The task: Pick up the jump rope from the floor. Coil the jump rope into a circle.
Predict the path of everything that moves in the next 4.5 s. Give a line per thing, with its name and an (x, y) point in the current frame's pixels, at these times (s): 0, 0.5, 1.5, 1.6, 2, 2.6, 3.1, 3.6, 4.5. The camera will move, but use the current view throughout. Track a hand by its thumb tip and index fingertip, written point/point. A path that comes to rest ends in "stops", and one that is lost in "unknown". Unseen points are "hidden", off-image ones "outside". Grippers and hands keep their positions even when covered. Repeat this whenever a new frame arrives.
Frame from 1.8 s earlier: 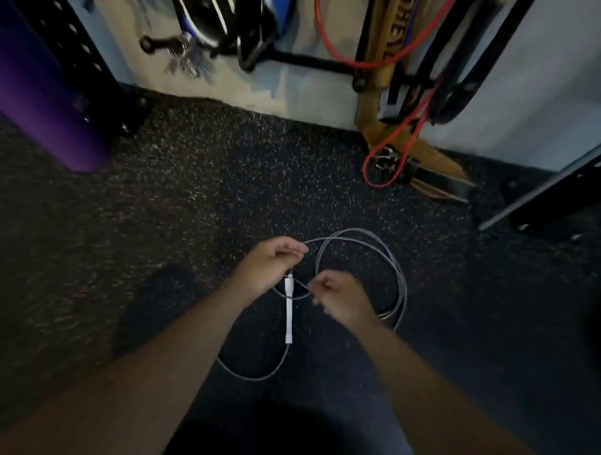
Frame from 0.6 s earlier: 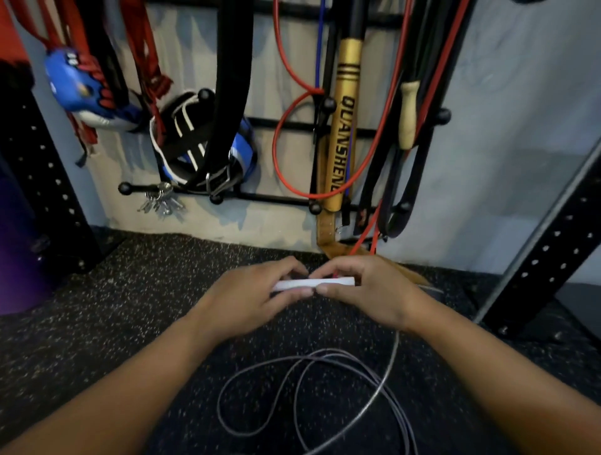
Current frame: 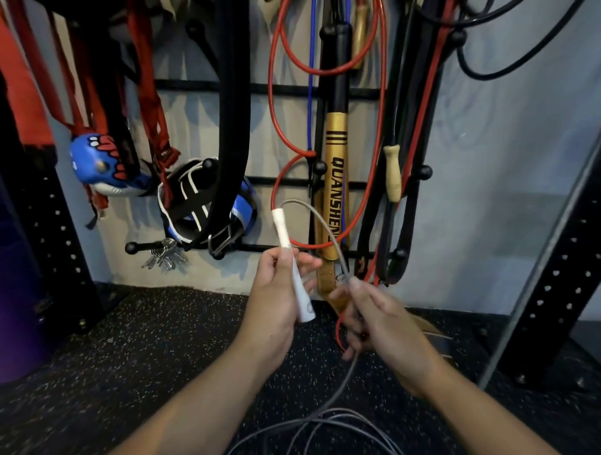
gray jump rope with white handle: (295, 266) (306, 267) (339, 267) (346, 246) (326, 232) (356, 269) (315, 216) (333, 245) (342, 264)
left hand: (285, 249)/(303, 252) (304, 239)/(276, 202) (332, 214)/(350, 230) (320, 204)/(341, 217) (301, 215)/(309, 218) (380, 242)/(367, 270) (298, 183)/(313, 185) (326, 233)/(307, 214) (402, 233)/(395, 203)
right hand: (349, 278)/(328, 296) (341, 279)/(335, 291) (377, 230)/(361, 266) (365, 237)/(344, 269) (365, 239)/(355, 268) (371, 250)/(389, 270) (384, 246)/(362, 276) (358, 244)/(354, 254) (356, 252)/(370, 219)

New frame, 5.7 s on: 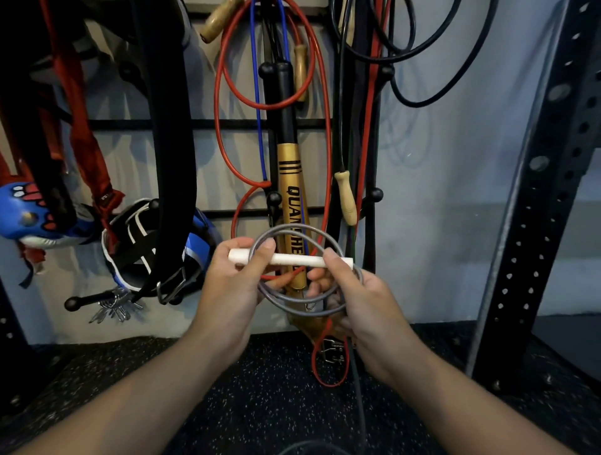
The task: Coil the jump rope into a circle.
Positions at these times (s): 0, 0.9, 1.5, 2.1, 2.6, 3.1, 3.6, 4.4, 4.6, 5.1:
gray jump rope with white handle: (297, 261) (288, 293) (294, 266) (320, 319) (322, 316) (302, 251) (318, 279) (278, 230) (294, 229) (307, 235)
left hand: (272, 247)/(260, 239) (290, 245)/(280, 272) (275, 251)/(307, 253) (361, 318)/(355, 247) (344, 269)/(346, 265) (263, 223)/(270, 236) (301, 244)/(287, 216) (251, 192)/(267, 208) (266, 214)/(292, 214) (289, 238)/(311, 237)
right hand: (322, 254)/(307, 281) (362, 241)/(371, 295) (316, 257)/(314, 263) (325, 280)/(334, 280) (331, 247)/(329, 251) (338, 238)/(312, 276) (332, 245)/(331, 275) (370, 240)/(357, 274) (330, 256)/(322, 257) (316, 250)/(313, 266)

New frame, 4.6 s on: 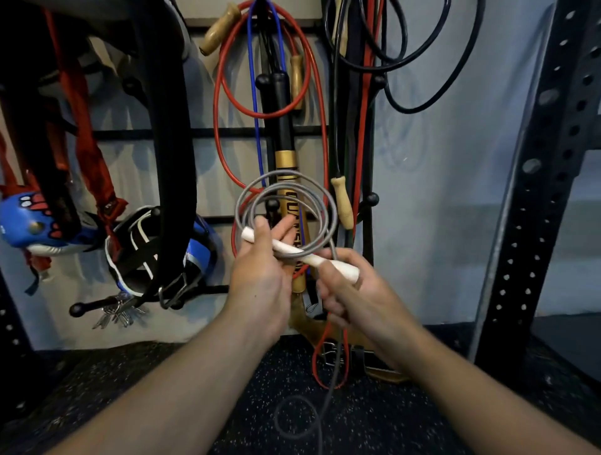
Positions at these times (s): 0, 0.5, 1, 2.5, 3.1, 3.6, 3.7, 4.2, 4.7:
gray jump rope with white handle: (289, 235) (302, 240) (321, 285) (306, 228) (309, 241) (314, 292) (322, 295) (303, 308) (312, 237)
left hand: (262, 220)/(288, 220) (285, 243)/(306, 241) (308, 262)/(343, 171) (288, 213)/(311, 229) (312, 239)/(321, 244) (350, 297)/(351, 235) (364, 304)/(355, 264) (331, 288)/(327, 282) (304, 206)/(309, 221)
right hand: (323, 260)/(317, 261) (310, 254)/(308, 269) (326, 284)/(357, 290) (312, 231)/(301, 248) (318, 249)/(311, 265) (335, 266)/(347, 268) (335, 262)/(349, 258) (358, 232)/(357, 253) (319, 238)/(311, 256)

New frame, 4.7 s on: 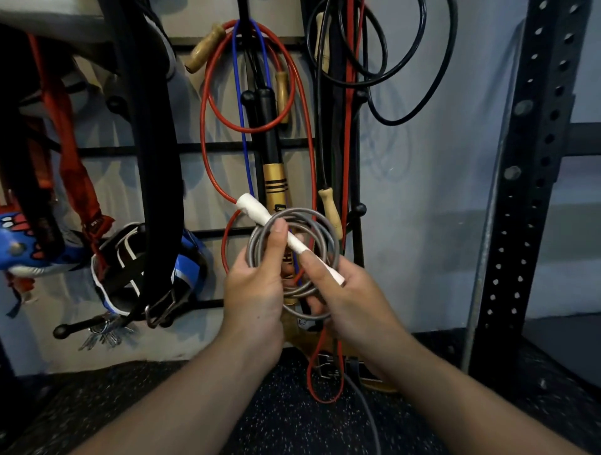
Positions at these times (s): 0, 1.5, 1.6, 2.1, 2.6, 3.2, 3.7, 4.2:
gray jump rope with white handle: (296, 253) (297, 224) (306, 224) (302, 249) (307, 309) (306, 304) (311, 238) (326, 255)
left hand: (286, 222)/(293, 236) (286, 207)/(302, 216) (294, 208)/(313, 217) (299, 253)/(321, 259) (348, 315)/(360, 221) (332, 287)/(332, 290) (293, 209)/(304, 225) (280, 233)/(257, 234)
right hand: (302, 254)/(295, 272) (300, 250)/(286, 255) (305, 243)/(293, 254) (316, 255)/(306, 254) (327, 307)/(348, 310) (375, 222)/(373, 261) (337, 236)/(317, 260) (343, 231)/(337, 239)

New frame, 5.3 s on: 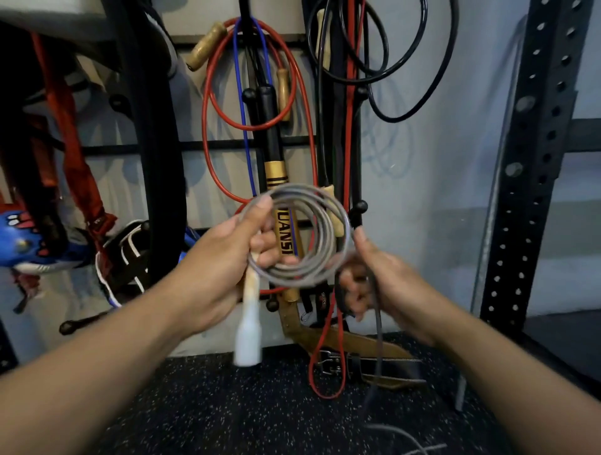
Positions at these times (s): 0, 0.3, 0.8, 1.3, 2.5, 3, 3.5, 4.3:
gray jump rope with white handle: (296, 244) (280, 229) (292, 247) (316, 322) (299, 253) (314, 249) (314, 327) (279, 227)
left hand: (264, 200)/(273, 226) (252, 197)/(279, 217) (270, 236)/(291, 256) (349, 317)/(343, 245) (283, 223)/(286, 232) (301, 247)/(258, 200) (342, 313)/(330, 312) (252, 196)/(272, 217)
right hand: (352, 230)/(320, 271) (297, 242)/(286, 260) (307, 248)/(304, 267) (333, 289)/(346, 296) (346, 217)/(317, 264) (325, 250)/(328, 261) (320, 306)/(318, 293) (316, 230)/(290, 256)

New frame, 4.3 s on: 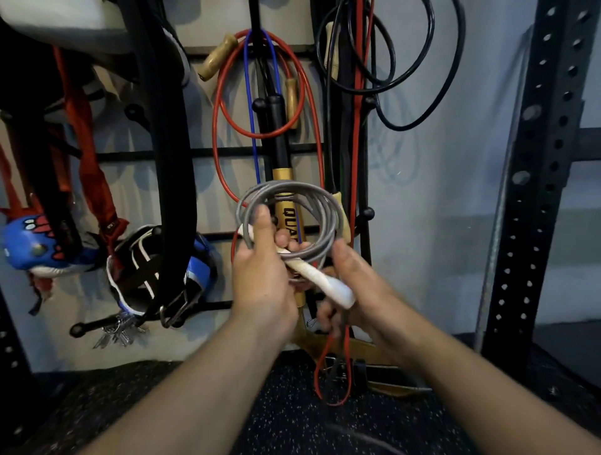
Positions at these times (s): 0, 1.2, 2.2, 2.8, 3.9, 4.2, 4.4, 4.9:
gray jump rope with white handle: (291, 235) (322, 340) (300, 237) (309, 279) (298, 234) (303, 249) (312, 268) (316, 343)
left hand: (265, 205)/(284, 225) (355, 333)/(344, 307) (291, 218)/(286, 221) (304, 269)/(302, 198) (266, 201)/(287, 217) (298, 237)/(305, 245) (306, 255)/(277, 195) (354, 342)/(352, 278)
right hand: (329, 239)/(301, 263) (318, 283)/(330, 263) (329, 228)/(316, 246) (316, 250)/(325, 261) (342, 234)/(318, 253) (320, 251)/(324, 265) (329, 267)/(341, 277) (324, 309)/(337, 306)

